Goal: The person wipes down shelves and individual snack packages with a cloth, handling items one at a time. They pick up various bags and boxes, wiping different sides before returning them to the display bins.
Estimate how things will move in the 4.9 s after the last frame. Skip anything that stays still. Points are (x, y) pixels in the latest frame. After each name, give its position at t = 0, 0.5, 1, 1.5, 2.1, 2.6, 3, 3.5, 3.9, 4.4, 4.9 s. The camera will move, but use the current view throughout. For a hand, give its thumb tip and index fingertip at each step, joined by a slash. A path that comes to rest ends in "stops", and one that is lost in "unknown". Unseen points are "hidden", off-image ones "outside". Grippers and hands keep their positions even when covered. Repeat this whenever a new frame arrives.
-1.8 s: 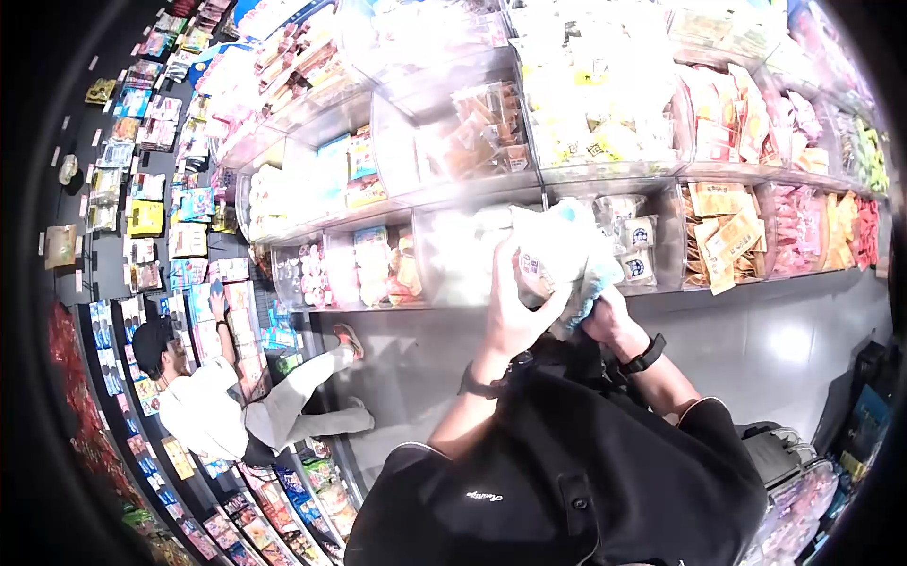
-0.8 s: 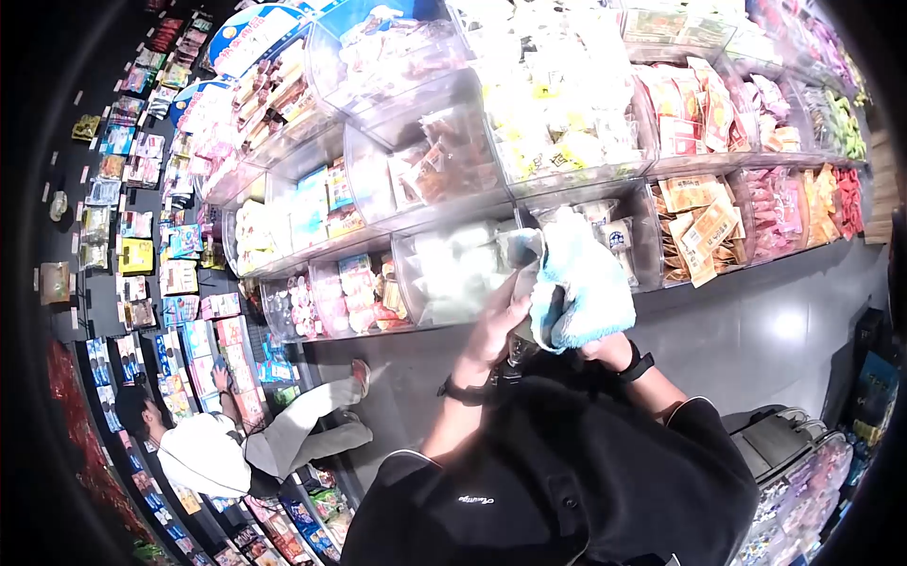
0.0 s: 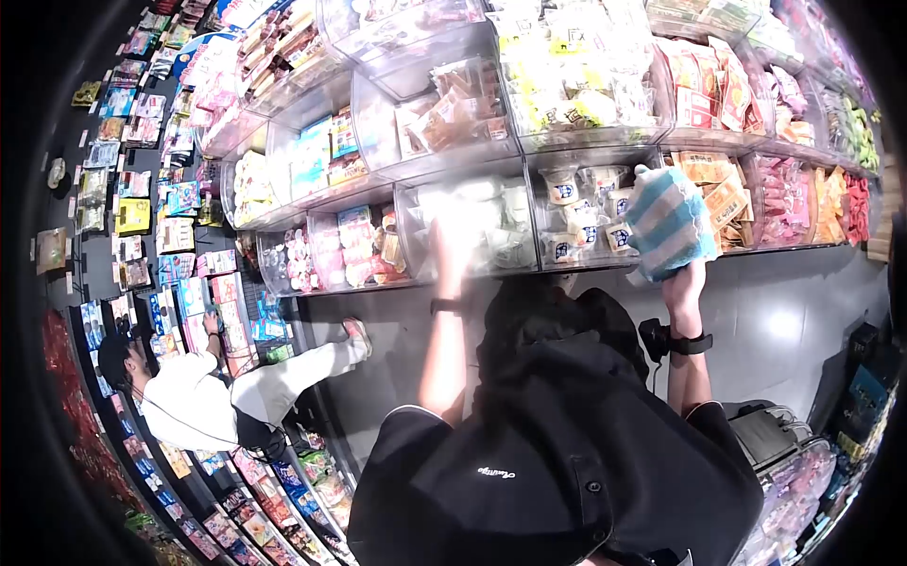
blue and white striped cloth: (669, 221) (688, 243) (698, 289) (665, 256) (583, 213) (600, 216) (674, 207) (771, 217) (804, 226) (812, 236) (804, 215)
small white snack packet with blue logo: (582, 224) (582, 224) (588, 213) (577, 197) (497, 175) (513, 176) (554, 193) (605, 196) hidden hidden hidden
orange sunflower seed packet: (724, 202) (724, 202) (724, 202) (724, 202) (724, 202) (724, 202) (724, 202) (724, 202) (724, 202) (740, 187) (793, 203)
left hand: (476, 216)/(470, 214) (526, 208)/(521, 191) (587, 225)/(579, 210) (577, 201)/(576, 190) (515, 220)/(511, 140) (538, 207)/(527, 166) (568, 221)/(545, 185) (618, 208)/(597, 190) (695, 193)/(690, 181) (746, 210)/(734, 179) (804, 210)/(781, 175)
right hand: (695, 239)/(680, 220) (719, 265)/(708, 245) (728, 323)/(724, 301) (687, 290)/(681, 265) (557, 238)/(568, 204) (628, 233)/(611, 209) (725, 229)/(702, 197) (801, 231)/(782, 210) (828, 240)/(813, 223) (833, 245)/(818, 229) (809, 249)/(799, 224)

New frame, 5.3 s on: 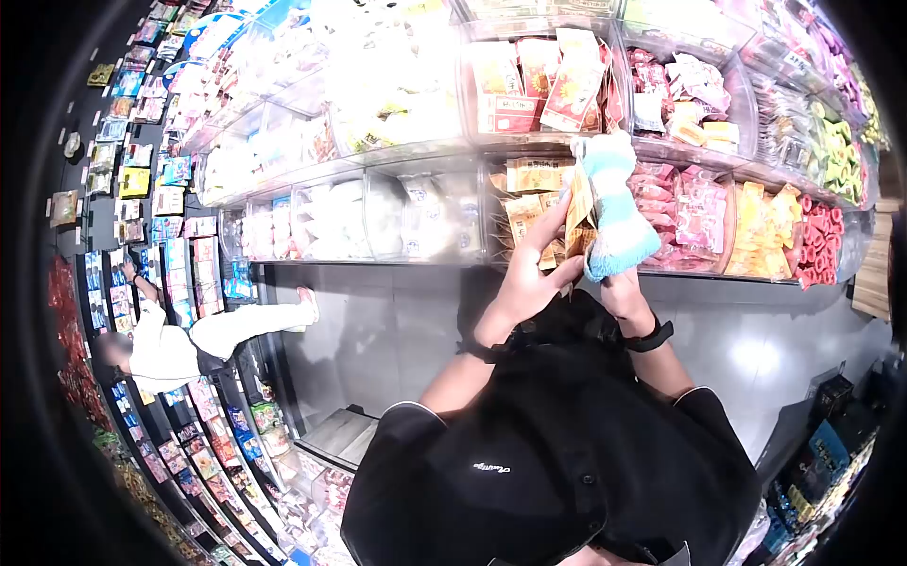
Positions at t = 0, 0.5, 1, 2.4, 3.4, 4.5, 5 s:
blue and white striped cloth: (615, 208) (589, 243) (604, 231) (608, 242) (592, 368) (726, 256) (732, 227)
orange sunflower seed packet: (578, 212) (532, 224) (532, 235) (545, 245) (513, 379) (541, 232) hidden
left hand: (583, 257)/(564, 195) (516, 233)/(543, 207) (537, 256)/(530, 218) (545, 293)/(565, 246) (491, 403)/(527, 376) (544, 240)/(541, 232) (548, 223)/(521, 214)
right hand: (595, 257)/(578, 246) (583, 302)/(561, 273) (605, 276)/(595, 237) (595, 292)/(580, 272) (575, 400)/(575, 368) (751, 275)/(734, 250) (759, 241)/(740, 222)

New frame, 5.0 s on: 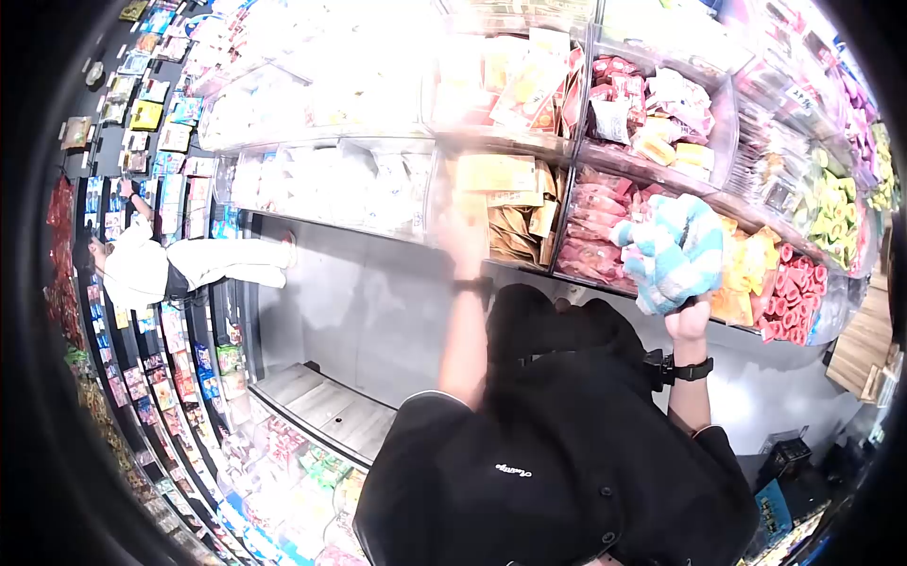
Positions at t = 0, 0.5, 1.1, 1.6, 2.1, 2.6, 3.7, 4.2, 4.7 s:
blue and white striped cloth: (675, 253) (628, 226) (454, 210) (458, 194) (464, 182) (489, 208) (496, 211) (452, 232) (489, 183)
orange sunflower seed packet: hidden (461, 207) (404, 176) (403, 167) (408, 162) (423, 169) (411, 197) (380, 185) (395, 195)
left hand: (485, 215)/(462, 202) (474, 227)/(452, 204) (409, 198)/(422, 168) (399, 189)/(415, 158) (392, 179)/(421, 156) (350, 190)/(385, 150) (383, 202)/(401, 164) (356, 189)/(364, 149) (369, 203)/(384, 157)
right hand: (704, 274)/(688, 250) (662, 244)/(634, 213) (443, 255)/(429, 242) (441, 243)/(426, 220) (441, 227)/(426, 208) (468, 232)/(472, 205) (454, 250)/(442, 231) (421, 261)/(406, 245) (451, 226)/(443, 204)

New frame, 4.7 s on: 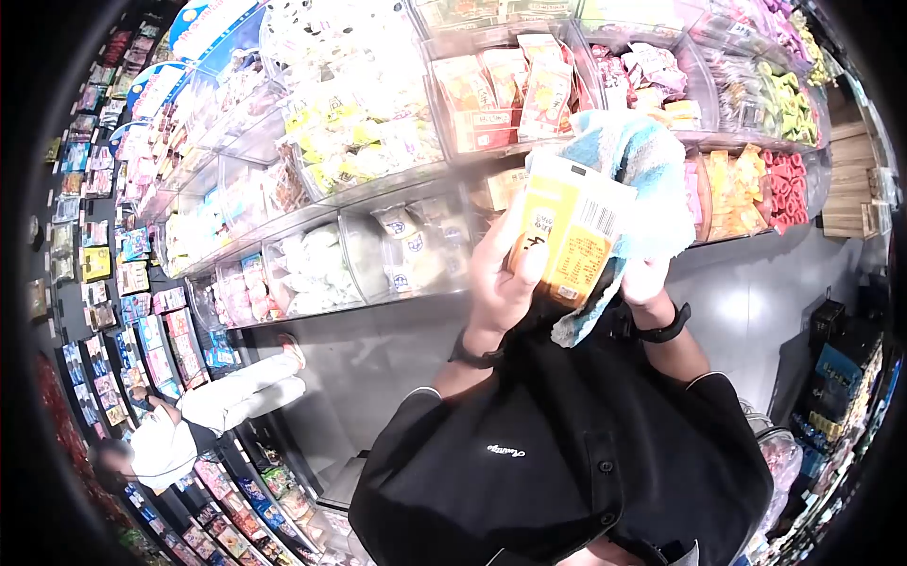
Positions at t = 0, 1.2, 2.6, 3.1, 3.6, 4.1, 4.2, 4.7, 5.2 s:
blue and white striped cloth: (646, 191) (575, 211) (767, 193) (771, 185) (763, 187) (778, 195) (781, 196) (774, 187) (751, 193)
orange sunflower seed packet: (571, 229) (541, 230) (512, 220) stops
pink snack packet: hidden hidden (641, 186) (683, 173) (749, 175) (771, 188) (770, 188) (769, 190) (752, 191)
left hand: (539, 249)/(518, 194) (576, 279)/(534, 184) (646, 211)/(646, 186) (686, 198)/(680, 197) (753, 202)/(751, 200) (775, 212)/(769, 200) (775, 214)/(768, 201) (781, 213)/(758, 180) (764, 208)/(751, 191)
right hand: (614, 244)/(605, 225) (569, 256)/(549, 250) (796, 215)/(786, 192) (797, 193)/(779, 175) (793, 191)/(772, 175) (796, 205)/(776, 188) (796, 211)/(777, 192) (776, 224)/(765, 208) (748, 230)/(743, 216)

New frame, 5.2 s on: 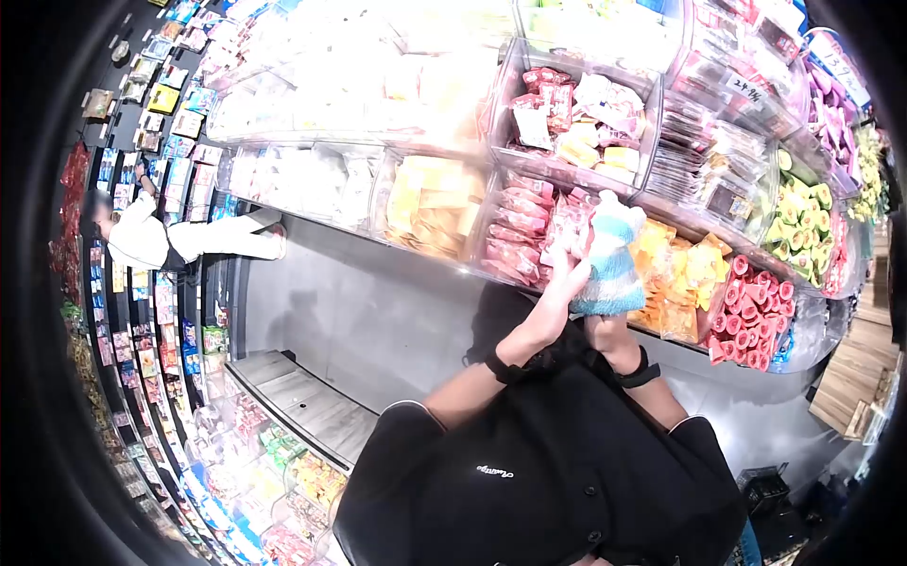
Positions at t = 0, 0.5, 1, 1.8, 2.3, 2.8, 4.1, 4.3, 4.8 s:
blue and white striped cloth: (614, 259) (625, 243) (594, 259) (662, 263) (670, 257) hidden (619, 244) (592, 229) (554, 187)
pink snack packet: (577, 241) (589, 250) (527, 216) (533, 192) hidden hidden hidden hidden hidden
dark red snack packet with white lettering: (556, 103) (556, 103) (556, 103) (556, 103) (556, 103) (557, 88) (475, 128) (482, 142) (521, 202)
left hand: (583, 268)/(584, 243) (601, 277)/(596, 252) (538, 236)/(529, 214) (541, 182)/(543, 172) (562, 81)/(547, 79) (555, 96)/(541, 69) (426, 95)/(456, 80) (429, 105)/(464, 96) (509, 219)/(530, 145)
right hand: (589, 298)/(581, 277) (601, 286)/(590, 269) (606, 303)/(598, 277) (712, 291)/(692, 256) (712, 283)/(698, 252) unknown

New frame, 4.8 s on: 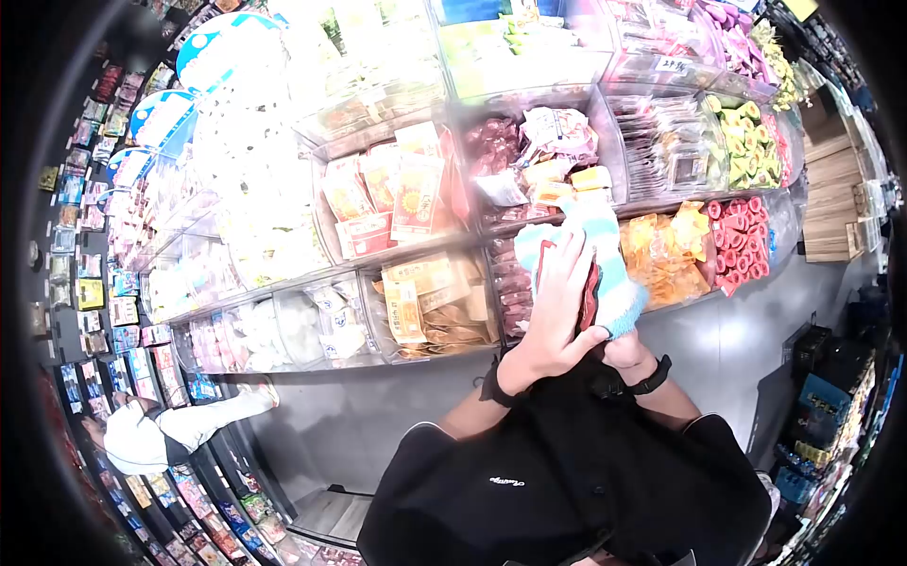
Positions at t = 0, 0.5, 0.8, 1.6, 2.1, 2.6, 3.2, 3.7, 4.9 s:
blue and white striped cloth: (605, 265) (623, 264) (677, 277) hidden hidden hidden (727, 284) (730, 271) (755, 276)
dark red snack packet with white lettering: (580, 290) (529, 236) (503, 204) (502, 145) (502, 145) (502, 145) hidden hidden hidden
small yellow snack packet: hidden hidden hidden (641, 237) (641, 237) (644, 243) (732, 290) (742, 285) (665, 249)
left hand: (612, 326)/(589, 244) (538, 229)/(525, 210) (523, 200)/(505, 190) (608, 276)/(605, 271) (651, 253)/(627, 236) (653, 256)/(639, 254) (735, 300)/(730, 285) (740, 306)/(753, 280) (666, 270)/(656, 255)
right hand: (601, 306)/(582, 263) (673, 269)/(636, 240) (723, 299)/(704, 267) unknown

